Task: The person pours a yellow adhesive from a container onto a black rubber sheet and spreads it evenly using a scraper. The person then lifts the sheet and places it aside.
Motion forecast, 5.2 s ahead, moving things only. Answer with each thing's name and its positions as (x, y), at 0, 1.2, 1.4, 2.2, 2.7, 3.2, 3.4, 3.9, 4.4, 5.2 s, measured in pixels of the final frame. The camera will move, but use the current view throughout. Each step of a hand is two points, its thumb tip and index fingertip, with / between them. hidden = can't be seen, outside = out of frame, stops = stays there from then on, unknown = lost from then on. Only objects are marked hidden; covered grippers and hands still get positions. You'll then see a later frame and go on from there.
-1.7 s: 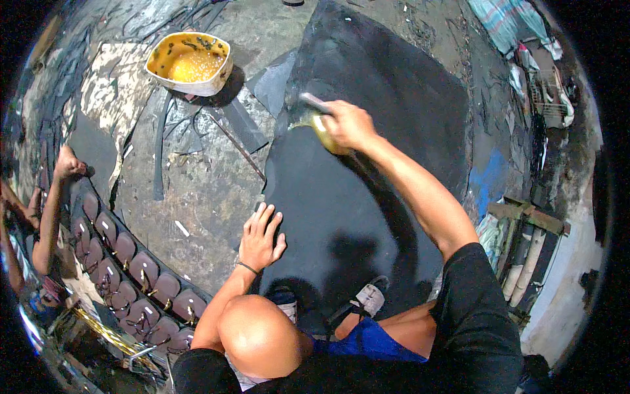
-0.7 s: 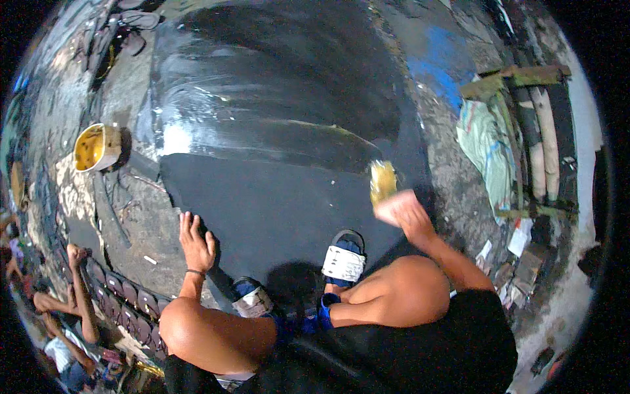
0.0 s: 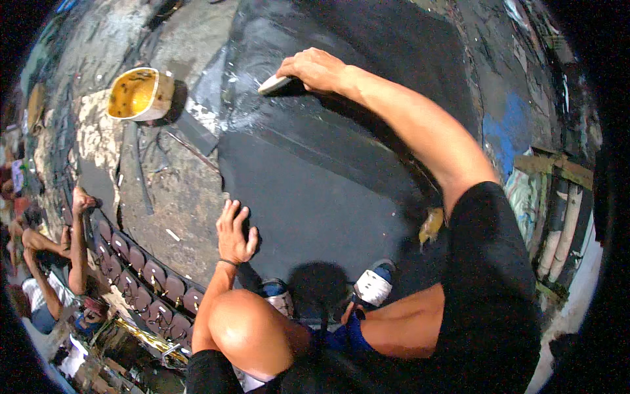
flat glue scraper: (277, 83) (419, 300) (438, 302) (444, 257) (468, 191) (471, 109) (455, 96) (435, 231) (446, 172) (443, 276)
right hand: (301, 79)/(282, 78) (422, 312)/(425, 301) (434, 311)/(438, 307) (437, 252)/(436, 257) (459, 186)/(458, 194) (467, 109)/(469, 112) (459, 108)/(456, 100) (446, 241)/(441, 229) (440, 184)/(442, 180) (438, 285)/(448, 277)

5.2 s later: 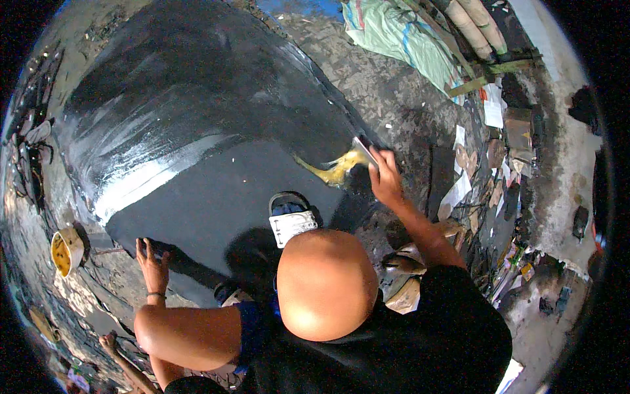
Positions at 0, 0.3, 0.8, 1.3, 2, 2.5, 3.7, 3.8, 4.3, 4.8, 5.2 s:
flat glue scraper: (365, 154) (370, 159) (216, 140) (115, 201) (274, 164) (345, 171) (124, 220) (128, 237) (163, 248) (336, 198) (360, 206)
left hand: (165, 256)/(146, 238) (181, 272)/(165, 259) (196, 272)/(179, 263) (203, 271)/(187, 261) (191, 274)/(177, 265) (187, 270)/(171, 262) (194, 285)/(185, 285) (193, 287)/(192, 285) (203, 291)/(203, 291) (199, 291)/(191, 292) (204, 298)/(189, 301)
right hand: (370, 167)/(372, 151) (367, 166)/(372, 157) (216, 153)/(218, 137) (123, 210)/(117, 198) (286, 160)/(272, 166) (366, 186)/(356, 171) (134, 223)/(128, 217) (139, 234)/(133, 235) (163, 235)/(161, 238) (353, 195)/(335, 198) (377, 208)/(361, 208)

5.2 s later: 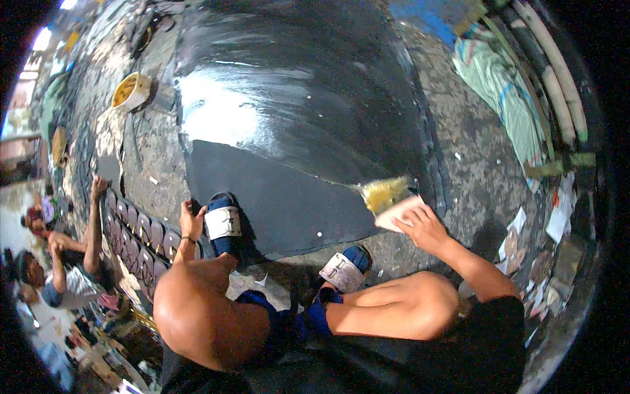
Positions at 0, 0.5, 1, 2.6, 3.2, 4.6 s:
flat glue scraper: (397, 213) (227, 79) (245, 122) (399, 181) (431, 157) (197, 100)
black rubber sheet: (300, 113) (300, 113) (300, 113) (290, 81) (305, 79) (277, 87)
left hand: (204, 207)/(191, 202) (228, 207)/(197, 201) (231, 214)/(197, 207) (227, 207)/(225, 202) (220, 196)/(207, 188) (233, 207)/(214, 197)
right hand: (412, 226)/(397, 215) (241, 84)/(236, 75) (255, 109)/(246, 114) (407, 185)/(409, 184) (439, 156)/(439, 154) (211, 102)/(206, 100)

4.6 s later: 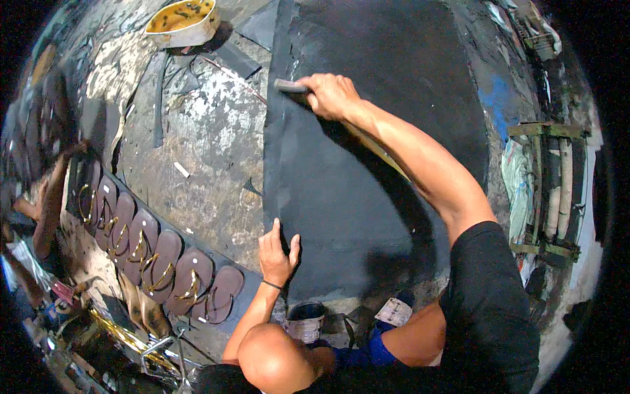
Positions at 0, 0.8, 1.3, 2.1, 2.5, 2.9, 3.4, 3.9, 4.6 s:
flat glue scraper: (292, 87) (448, 219) (379, 148) (309, 187) (324, 70) (325, 189) (354, 137) (292, 201) (433, 212)
left hand: (296, 238)/(276, 221) (284, 236)/(267, 220) (291, 236)/(273, 219) (297, 235)/(282, 233) (297, 237)/(282, 234) (295, 240)/(280, 237) (288, 238)/(277, 231) (285, 291)/(274, 292) (313, 294)/(301, 287)
right hand: (314, 100)/(303, 93) (457, 223)/(447, 216) (381, 162)/(386, 153) (333, 193)/(322, 178) (335, 82)/(336, 72) (349, 190)/(320, 182) (364, 152)/(362, 138) (308, 204)/(294, 204) (436, 221)/(433, 207)

